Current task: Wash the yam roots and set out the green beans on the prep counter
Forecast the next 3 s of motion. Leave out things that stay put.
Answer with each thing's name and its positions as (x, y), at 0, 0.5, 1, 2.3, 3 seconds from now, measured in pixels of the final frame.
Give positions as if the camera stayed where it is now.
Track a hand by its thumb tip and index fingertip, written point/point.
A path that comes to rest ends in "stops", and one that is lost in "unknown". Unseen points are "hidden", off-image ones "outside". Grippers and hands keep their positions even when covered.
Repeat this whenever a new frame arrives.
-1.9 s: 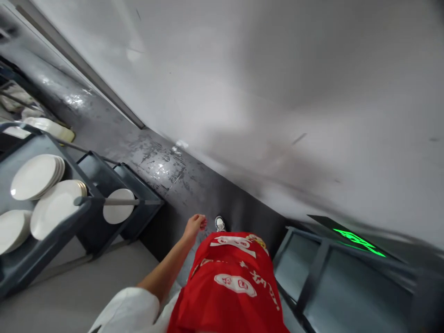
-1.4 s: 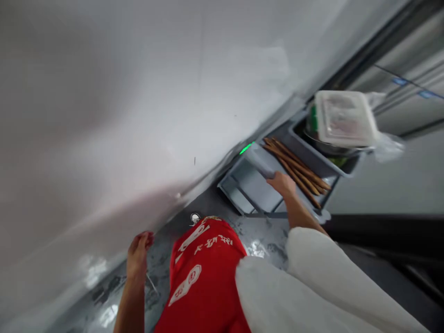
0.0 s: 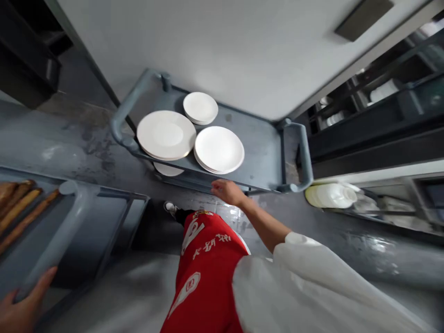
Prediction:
light gray utility cart: hidden hidden (54, 263) outside outside
dark blue-gray utility cart: (219, 143) (219, 143) (196, 155) (110, 115) (85, 121)
right hand: (213, 189)/(210, 188) (302, 154)/(305, 152) (266, 171)/(268, 173) (172, 144)/(174, 144) (176, 200)/(175, 200)

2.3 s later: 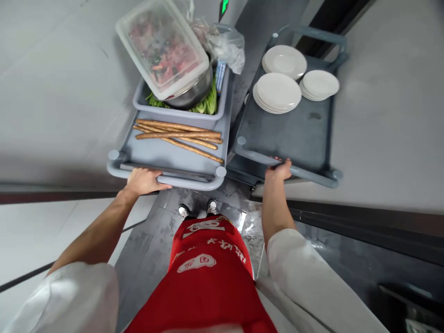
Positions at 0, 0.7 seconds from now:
light gray utility cart: (180, 116) (165, 112)
dark blue-gray utility cart: (291, 111) (272, 93)
right hand: (283, 161)/(285, 163) (244, 196)/(245, 196)

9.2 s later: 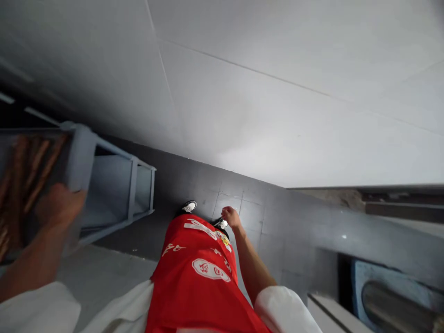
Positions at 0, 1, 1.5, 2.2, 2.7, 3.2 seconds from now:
light gray utility cart: (62, 185) outside outside (8, 218) stops
bunch of long brown yam roots: (24, 185) (24, 185) (24, 185) outside outside outside
left hand: (90, 185)/(77, 188) outside outside outside unknown
right hand: (224, 210)/(223, 211) outside outside unknown

